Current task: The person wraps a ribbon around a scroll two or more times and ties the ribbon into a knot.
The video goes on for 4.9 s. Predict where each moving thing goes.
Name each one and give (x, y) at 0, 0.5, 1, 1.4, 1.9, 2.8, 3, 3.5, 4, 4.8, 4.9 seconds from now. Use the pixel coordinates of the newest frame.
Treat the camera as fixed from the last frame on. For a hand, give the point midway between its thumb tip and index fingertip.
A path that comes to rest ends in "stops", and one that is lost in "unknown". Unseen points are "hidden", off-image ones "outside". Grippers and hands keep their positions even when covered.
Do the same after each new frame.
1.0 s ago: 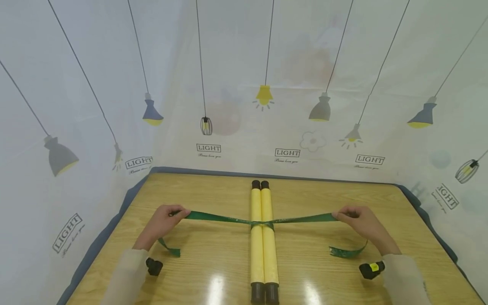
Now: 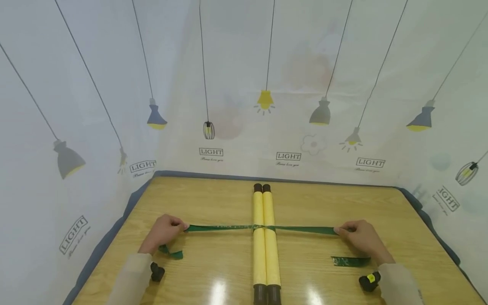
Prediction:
left hand: (192, 223) (184, 221) (164, 223) (151, 224) (163, 215) (232, 224) (236, 231) (237, 234) (242, 230) (246, 222) (247, 221)
right hand: (333, 225) (340, 223) (362, 226) (376, 227) (384, 220) (378, 230) (376, 229) (375, 232) (379, 230) (348, 206) (345, 205)

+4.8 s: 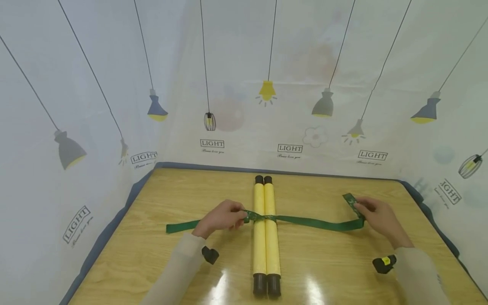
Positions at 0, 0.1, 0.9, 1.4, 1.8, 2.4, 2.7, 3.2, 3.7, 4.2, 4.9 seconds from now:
left hand: (247, 214) (248, 214) (252, 212) (253, 211) (254, 212) (255, 213) (256, 213) (256, 210) (258, 208) (260, 206) (257, 193)
right hand: (349, 199) (346, 198) (320, 190) (305, 187) (292, 184) (270, 185) (263, 188) (266, 186) (261, 202) (259, 206) (264, 204)

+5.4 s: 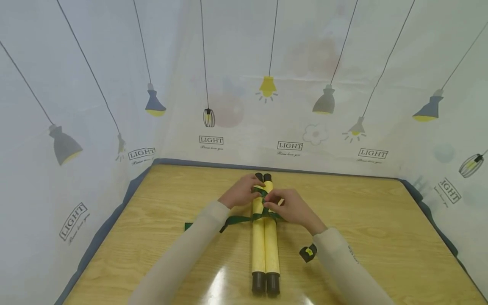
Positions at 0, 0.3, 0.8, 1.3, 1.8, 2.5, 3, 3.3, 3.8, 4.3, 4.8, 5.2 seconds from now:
left hand: (262, 189) (261, 193) (256, 194) (248, 201) (256, 221) (281, 237) (265, 209) (267, 198) (265, 199) (263, 198) (260, 197) (257, 196)
right hand: (264, 203) (264, 202) (265, 201) (266, 197) (266, 197) (266, 197) (265, 197) (263, 198) (265, 198) (267, 199) (264, 220) (272, 227)

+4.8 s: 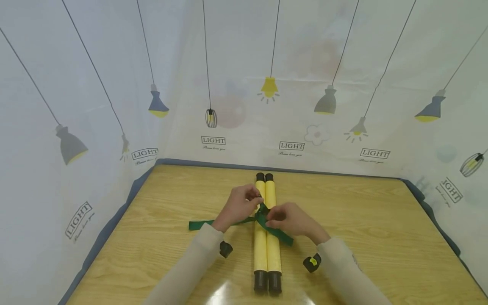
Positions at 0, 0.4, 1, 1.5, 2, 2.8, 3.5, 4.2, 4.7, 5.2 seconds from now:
green ribbon: (262, 218) (261, 217) (261, 218) (262, 218) (266, 216) (268, 217) (270, 219) (273, 215) stops
left hand: (261, 197) (259, 196) (256, 195) (253, 194) (251, 196) (264, 203) (269, 219) (271, 213) (272, 209) (270, 205)
right hand: (266, 220) (273, 226) (289, 234) (307, 236) (322, 241) (303, 215) (274, 205) stops

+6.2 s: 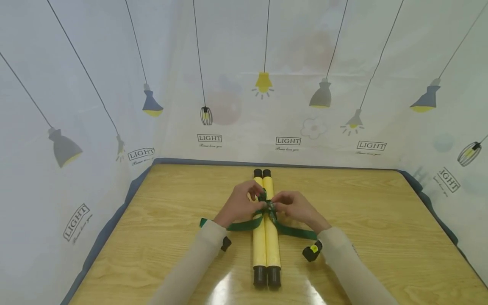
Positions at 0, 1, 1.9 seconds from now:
left hand: (264, 196) (251, 198) (241, 204)
right hand: (272, 202) (280, 198) (303, 202)

